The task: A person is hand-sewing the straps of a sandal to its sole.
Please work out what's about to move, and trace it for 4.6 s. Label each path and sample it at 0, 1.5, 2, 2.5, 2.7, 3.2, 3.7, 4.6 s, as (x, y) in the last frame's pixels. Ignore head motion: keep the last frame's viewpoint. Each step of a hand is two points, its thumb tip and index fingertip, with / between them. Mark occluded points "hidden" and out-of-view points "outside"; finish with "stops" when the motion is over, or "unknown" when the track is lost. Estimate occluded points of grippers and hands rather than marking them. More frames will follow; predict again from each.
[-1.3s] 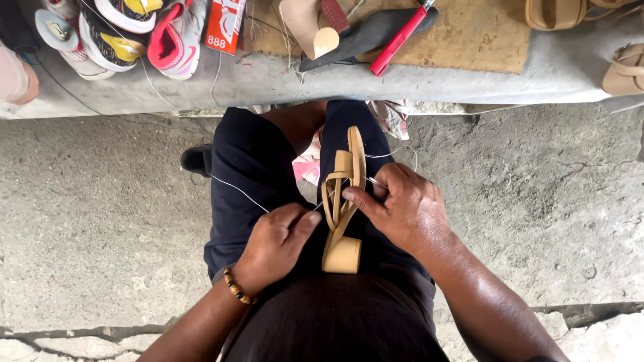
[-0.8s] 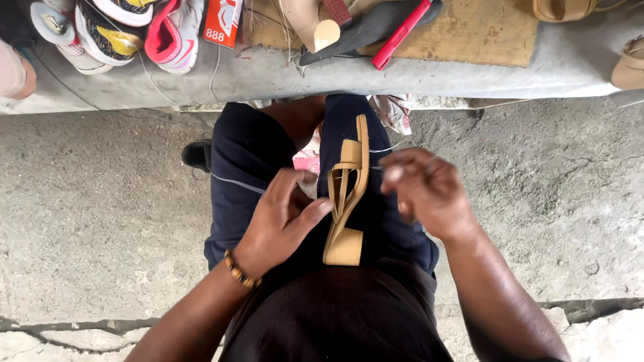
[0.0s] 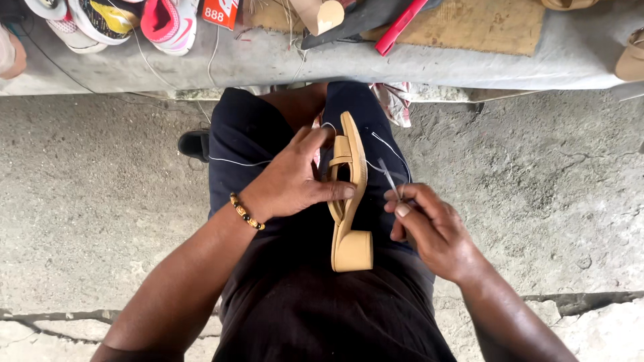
tan block-heel sandal: (349, 193) (347, 190) (346, 190) (350, 188) (352, 185) (356, 175) (353, 170) (357, 189)
stitching awl: (399, 200) (398, 189) (397, 192) (403, 189) (402, 182) (400, 182) (395, 172) (400, 178)
white thread: (327, 127) (370, 164) (371, 164) (374, 164) (376, 162) (384, 144) (379, 140) (327, 179)
left hand: (359, 193)/(339, 141) (352, 196)/(350, 154) (351, 190)/(350, 152) (362, 191)/(353, 157) (363, 190)/(349, 162) (373, 190)/(354, 159) (366, 181)/(345, 151) (331, 192)/(331, 167)
right hand: (397, 206)/(380, 197) (395, 195)/(380, 170) (394, 196)/(381, 174) (409, 194)/(390, 174) (416, 196)/(388, 168) (421, 198)/(390, 174) (409, 184)/(383, 161) (416, 189)/(396, 171)

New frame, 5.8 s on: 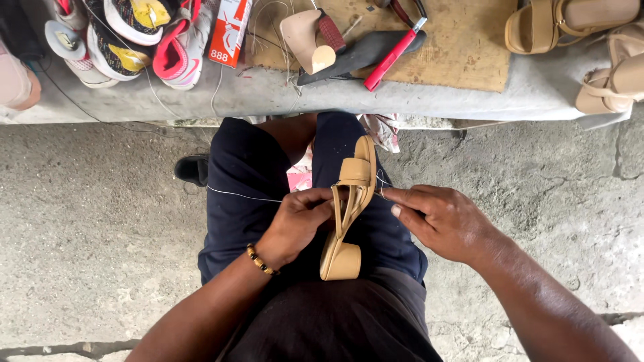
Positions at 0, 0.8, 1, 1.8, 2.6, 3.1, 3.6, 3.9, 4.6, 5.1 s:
tan block-heel sandal: (351, 208) (350, 208) (350, 208) (354, 208) (358, 204) (359, 194) (359, 207) (356, 204) stops
stitching awl: (388, 198) (392, 201) (391, 202) (393, 198) (394, 192) (390, 207) (433, 198) (381, 186) (388, 191) (380, 195)
white thread: (278, 201) (314, 203) (260, 221) (277, 213) (295, 207) (293, 214) (346, 205) (324, 198) (298, 195) (294, 185)
left hand: (339, 204)/(345, 198) (312, 232)/(319, 233) (328, 216)/(343, 207) (341, 222)/(357, 192) (338, 216)/(349, 214) (353, 215)/(353, 177) (350, 236)/(345, 185) (302, 210)/(295, 230) (340, 225)/(337, 190) (340, 214)/(336, 169)
right hand: (396, 205)/(381, 188) (398, 208)/(385, 192) (396, 208)/(383, 191) (403, 203)/(384, 188) (376, 190)/(400, 203) (392, 182)/(384, 207) (435, 173)/(428, 199) (349, 193)/(378, 199) (373, 193)/(378, 204) (355, 198)/(371, 203)

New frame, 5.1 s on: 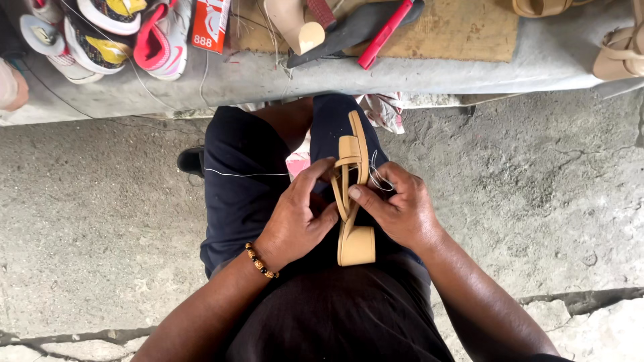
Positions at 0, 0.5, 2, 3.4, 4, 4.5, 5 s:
stitching awl: (379, 181) (381, 178) (398, 191) (396, 172) (394, 180) (473, 202) (397, 196)
white thread: (290, 175) (330, 193) (369, 164) (319, 177) (319, 186) (380, 171) (363, 166)
left hand: (339, 202)/(332, 156) (323, 197)/(317, 207) (350, 214)/(326, 159) (292, 188)/(281, 199) (293, 191)/(289, 188) (329, 201)/(323, 208) (342, 207)/(337, 213)
right hand: (353, 186)/(371, 190) (353, 187)/(374, 187) (393, 180)/(380, 184) (386, 170)/(379, 163) (388, 177)/(383, 169) (485, 186)/(455, 175) (393, 205)/(381, 196)

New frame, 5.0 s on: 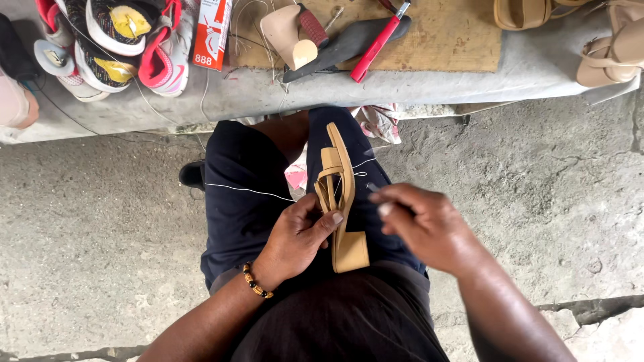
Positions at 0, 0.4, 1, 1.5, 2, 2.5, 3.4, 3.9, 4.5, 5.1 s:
stitching awl: (391, 202) (386, 190) (385, 180) (387, 185) (488, 196) (418, 205) (373, 181) (420, 199) (387, 203) (384, 209)
white thread: (358, 174) (359, 167) (358, 174) (359, 177) (367, 171) (367, 176) (299, 206) (297, 148) (283, 162) (283, 159)
left hand: (339, 214)/(335, 220) (335, 212)/(330, 216) (338, 212)/(333, 218) (336, 213)/(332, 217) (340, 214)/(339, 220) (340, 215)/(333, 221) (269, 229)/(271, 242) (339, 203)/(325, 163) (327, 191)/(321, 179) (331, 194)/(323, 184)
right hand: (387, 211)/(376, 203) (379, 190)/(372, 178) (379, 178)/(370, 172) (380, 184)/(375, 178) (533, 187)/(525, 116) (423, 173)/(416, 202) (356, 192)/(364, 184) (413, 208)/(407, 194) (388, 210)/(368, 182) (386, 217)/(369, 196)

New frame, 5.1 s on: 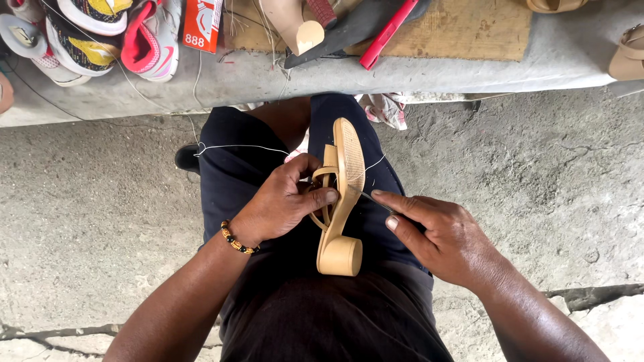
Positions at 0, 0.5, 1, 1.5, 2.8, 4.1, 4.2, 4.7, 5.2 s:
tan block-heel sandal: (340, 196) (341, 196) (342, 195) (356, 197) (361, 188) (348, 209) stops
stitching awl: (391, 211) (390, 209) (390, 208) (413, 207) (405, 183) (395, 210) (396, 209) stops
white thread: (284, 152) (284, 153) (285, 153) (285, 155) (288, 127) (232, 143) (309, 213) (274, 186) (259, 186)
left hand: (335, 192)/(326, 179) (331, 191)/(323, 181) (335, 193)/(327, 183) (371, 198)/(366, 180) (324, 167)/(320, 162) (328, 227)/(326, 196) (324, 230)/(324, 205) (226, 190)/(230, 185) (301, 222)/(305, 196)
right hand: (393, 219)/(376, 196) (394, 218)/(375, 197) (393, 212)/(374, 193) (423, 210)/(398, 190) (418, 192)/(392, 174) (402, 211)/(381, 193) (402, 213)/(381, 193) (402, 210)/(382, 190) (399, 208)/(378, 187)

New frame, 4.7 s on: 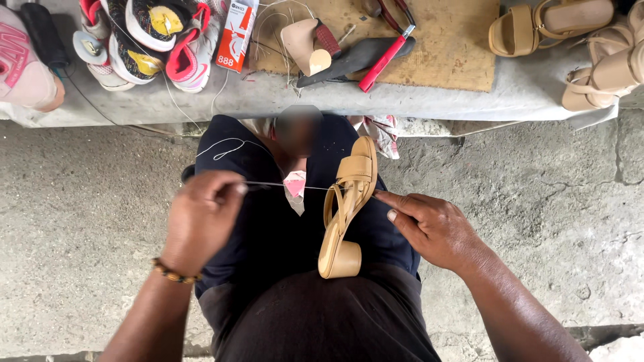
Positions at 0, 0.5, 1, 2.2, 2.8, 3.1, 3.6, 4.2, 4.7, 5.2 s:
tan block-heel sandal: (348, 206) (346, 206) (345, 206) (350, 202) (357, 201) (359, 205) (358, 204) (354, 201) (343, 187) (353, 196)
stitching awl: (390, 206) (388, 205) (386, 204) (389, 195) hidden hidden hidden (402, 194) (429, 186) (379, 182)
white thread: (282, 185) (270, 180) (314, 201) (311, 209) (291, 166) (291, 166) (291, 166) (308, 183) (373, 166) (301, 190)
left hand: (239, 186)/(243, 181) (305, 216)/(310, 190) (311, 225)/(314, 210) (280, 231)/(289, 224) (346, 194)/(357, 188) (349, 203)/(359, 192) (344, 211)/(355, 206) (338, 206)/(348, 203) (343, 206)/(331, 170) (348, 221)/(330, 227)
right hand: (395, 210)/(377, 192) (392, 208)/(373, 189) (391, 207)/(373, 189) (391, 200)/(377, 187) (376, 191)/(377, 192) (375, 195)/(384, 199) (372, 193)/(386, 203) (371, 192)/(411, 207) (457, 148)/(432, 175) (347, 187)/(379, 195)

